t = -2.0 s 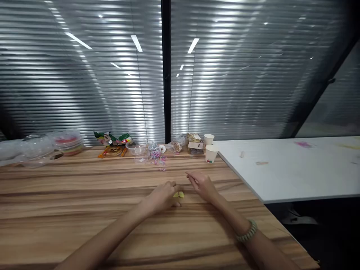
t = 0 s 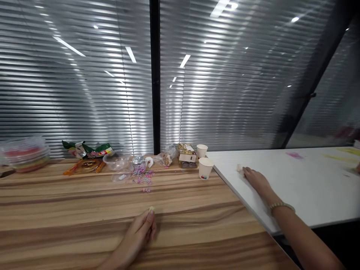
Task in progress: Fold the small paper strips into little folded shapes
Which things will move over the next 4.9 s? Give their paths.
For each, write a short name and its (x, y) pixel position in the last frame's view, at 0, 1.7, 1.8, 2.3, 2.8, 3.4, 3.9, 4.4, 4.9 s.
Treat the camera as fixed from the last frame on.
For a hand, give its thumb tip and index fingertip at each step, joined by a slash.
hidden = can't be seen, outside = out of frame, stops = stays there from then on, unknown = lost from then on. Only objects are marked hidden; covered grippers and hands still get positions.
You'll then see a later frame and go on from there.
folded yellow paper strip: (151, 210) outside stops
folded beige paper strips: (241, 170) (192, 215) (156, 224) (128, 235) (128, 239) (127, 242) (120, 239) (120, 232) (133, 244)
left hand: (155, 211)/(154, 233) (77, 259)/(92, 235) (127, 250)/(137, 226) (152, 223)/(155, 213) (145, 219)/(147, 213) (146, 223)/(149, 212) (146, 221)/(148, 214) (141, 216)/(144, 208) (147, 223)/(148, 221)
right hand: (247, 175)/(243, 171) (188, 214)/(190, 218) (172, 216)/(174, 223) (146, 215)/(146, 225) (150, 215)/(148, 227) (148, 221)/(143, 230) (142, 230)/(139, 227) (155, 222)/(151, 220) (158, 222)/(159, 225)

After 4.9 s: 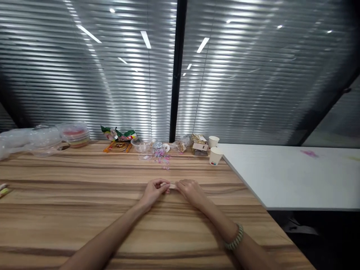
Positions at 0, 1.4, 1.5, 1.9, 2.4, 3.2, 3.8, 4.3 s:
folded beige paper strips: (172, 186) (171, 180) (172, 180) (172, 180) (174, 183) (157, 171) (161, 180) (161, 181)
left hand: (171, 185)/(171, 185) (169, 178)/(170, 176) (169, 178)/(170, 176) (169, 176)/(169, 177) (171, 188)/(176, 181) (157, 171)/(159, 177) (167, 181)/(167, 182) (170, 181)/(171, 188)
right hand: (177, 187)/(177, 189) (176, 180)/(176, 184) (176, 181)/(176, 184) (177, 180)/(176, 185) (175, 181)/(175, 186) (168, 168)/(167, 170) (170, 178)/(170, 179) (171, 178)/(171, 182)

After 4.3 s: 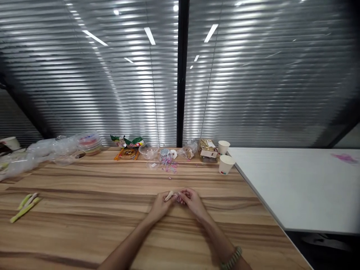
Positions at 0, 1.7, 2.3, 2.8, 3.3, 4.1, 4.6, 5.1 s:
folded beige paper strips: (169, 196) (169, 194) (178, 203) (179, 204) (168, 188) (175, 192) (176, 195) (174, 198)
left hand: (178, 196)/(179, 202) (172, 197)/(176, 190) (178, 204)/(178, 213) (179, 207)/(179, 214) (169, 189)/(171, 191) (174, 192)/(177, 193) (177, 197)/(181, 198) (177, 200)/(177, 201)
right hand: (179, 193)/(179, 195) (179, 199)/(177, 192) (176, 207)/(177, 199) (178, 211)/(178, 200) (172, 203)/(176, 208) (179, 194)/(187, 174) (179, 195)/(185, 176) (177, 198)/(179, 189)

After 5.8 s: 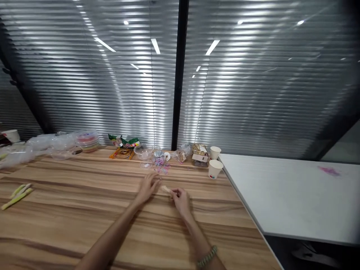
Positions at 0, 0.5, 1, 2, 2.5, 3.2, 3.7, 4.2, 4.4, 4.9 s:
folded beige paper strips: (166, 190) (161, 196) (161, 192) (171, 192) (173, 190) (170, 188) (166, 193) (162, 195) (166, 191) (165, 193)
left hand: (160, 182)/(161, 176) (156, 187)/(159, 187) (156, 186)/(156, 188) (168, 193)/(167, 192) (167, 193)/(169, 192) (163, 199)/(166, 198) (167, 200)/(168, 187) (168, 200)/(169, 192) (170, 196)/(172, 202) (163, 191)/(162, 198)
right hand: (170, 190)/(170, 192) (167, 200)/(165, 197) (171, 196)/(165, 193) (168, 194)/(166, 197) (172, 191)/(170, 196) (167, 195)/(168, 186) (169, 193)/(166, 193) (168, 196)/(163, 195) (171, 192)/(169, 192) (170, 192)/(169, 195)

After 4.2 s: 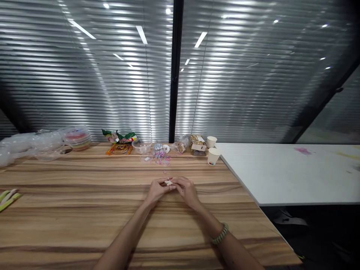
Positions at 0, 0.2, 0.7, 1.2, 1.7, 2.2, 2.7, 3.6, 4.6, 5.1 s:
folded beige paper strips: (169, 183) (173, 179) (172, 181) (172, 182) (170, 182) (168, 183) (169, 183) (29, 186) hidden hidden
left hand: (175, 187)/(175, 180) (177, 183)/(179, 189) (170, 180)/(169, 186) (170, 178)/(174, 180) (166, 176)/(171, 179) (161, 174)/(162, 175) (173, 184)/(172, 181) (72, 178)/(62, 178) (163, 165)/(165, 160) (161, 167)/(163, 169)
right hand: (175, 184)/(170, 183) (177, 179)/(174, 180) (177, 180)/(175, 183) (179, 184)/(175, 186) (177, 184)/(172, 185) (172, 182)/(172, 185) (173, 183)/(171, 184) (175, 180)/(173, 180) (184, 177)/(180, 175) (183, 177)/(179, 176)

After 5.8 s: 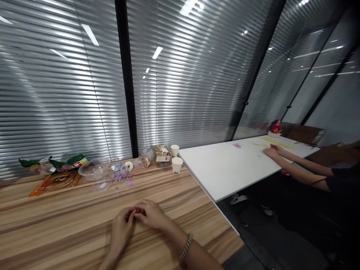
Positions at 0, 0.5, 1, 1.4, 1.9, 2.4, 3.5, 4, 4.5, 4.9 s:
folded yellow paper strips: hidden (239, 154) (239, 154) (211, 164) (181, 188) (136, 213) (127, 218) (124, 237) (126, 232) (125, 232)
left hand: (136, 210)/(137, 209) (134, 213)/(135, 214) (147, 223)/(152, 223) (147, 220)/(150, 220) (143, 214)/(144, 215) (136, 209)/(139, 211) (134, 211)/(136, 202) (138, 214)/(140, 211) stops
right hand: (136, 215)/(134, 212) (137, 213)/(131, 211) (215, 170)/(213, 167) (212, 169)/(210, 168) (186, 194)/(184, 189) (141, 213)/(141, 204) (140, 217)/(135, 213) (141, 213)/(135, 216) (139, 221)/(132, 215) (141, 219)/(132, 218)

